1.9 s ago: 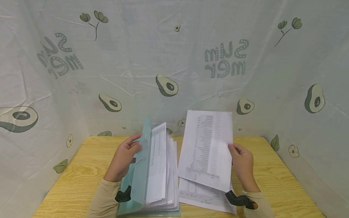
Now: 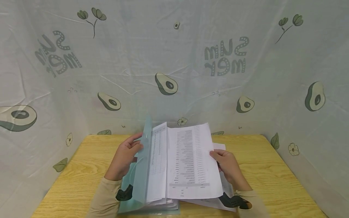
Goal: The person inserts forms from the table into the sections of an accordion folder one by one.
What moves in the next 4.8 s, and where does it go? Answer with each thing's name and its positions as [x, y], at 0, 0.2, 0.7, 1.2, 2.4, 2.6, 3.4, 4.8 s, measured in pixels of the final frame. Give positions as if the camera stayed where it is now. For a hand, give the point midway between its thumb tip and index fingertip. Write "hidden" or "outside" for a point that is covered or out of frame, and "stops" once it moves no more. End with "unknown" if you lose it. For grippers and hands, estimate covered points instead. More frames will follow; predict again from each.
printed paper form: [191, 162] [188, 164] [179, 167] [182, 166] [174, 168] [173, 168] [170, 169] hidden
right hand: [213, 152] [209, 154] [203, 157] [205, 155] [183, 158] [183, 163] [177, 164] [228, 163]

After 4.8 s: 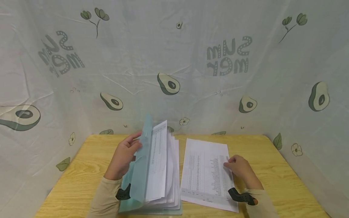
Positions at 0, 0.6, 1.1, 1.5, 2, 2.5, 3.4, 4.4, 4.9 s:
printed paper form: [208, 171] [208, 173] [207, 177] [207, 177] [207, 175] [207, 174] [202, 176] [202, 166] [204, 164]
right hand: [231, 163] [231, 166] [228, 167] [228, 168] [228, 168] [228, 168] [222, 160] [222, 150] [225, 152]

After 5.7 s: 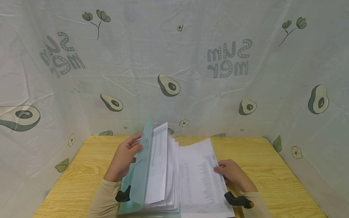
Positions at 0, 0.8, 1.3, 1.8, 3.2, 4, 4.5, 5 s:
printed paper form: [200, 178] [209, 159] [202, 162] [197, 164] [189, 168] [179, 170] [179, 174] [179, 174]
right hand: [216, 169] [230, 155] [223, 156] [219, 157] [211, 159] [198, 163] [189, 165] [194, 171]

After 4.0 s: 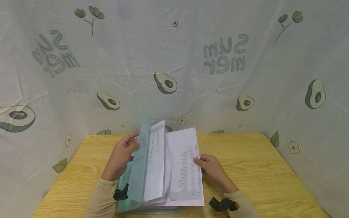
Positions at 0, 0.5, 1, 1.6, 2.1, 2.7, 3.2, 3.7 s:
teal accordion folder: [141, 172] [142, 174] [142, 174] [142, 174] [143, 175] [144, 174] [147, 174] [149, 174]
printed paper form: [177, 168] [177, 171] [177, 171] [174, 172] [174, 174] [175, 173] hidden hidden
left hand: [143, 138] [144, 138] [143, 138] [144, 139] [145, 139] [147, 139] [152, 141] [157, 145]
right hand: [196, 160] [187, 162] [192, 168] [183, 169] [178, 166] [187, 164] [195, 164] [198, 162]

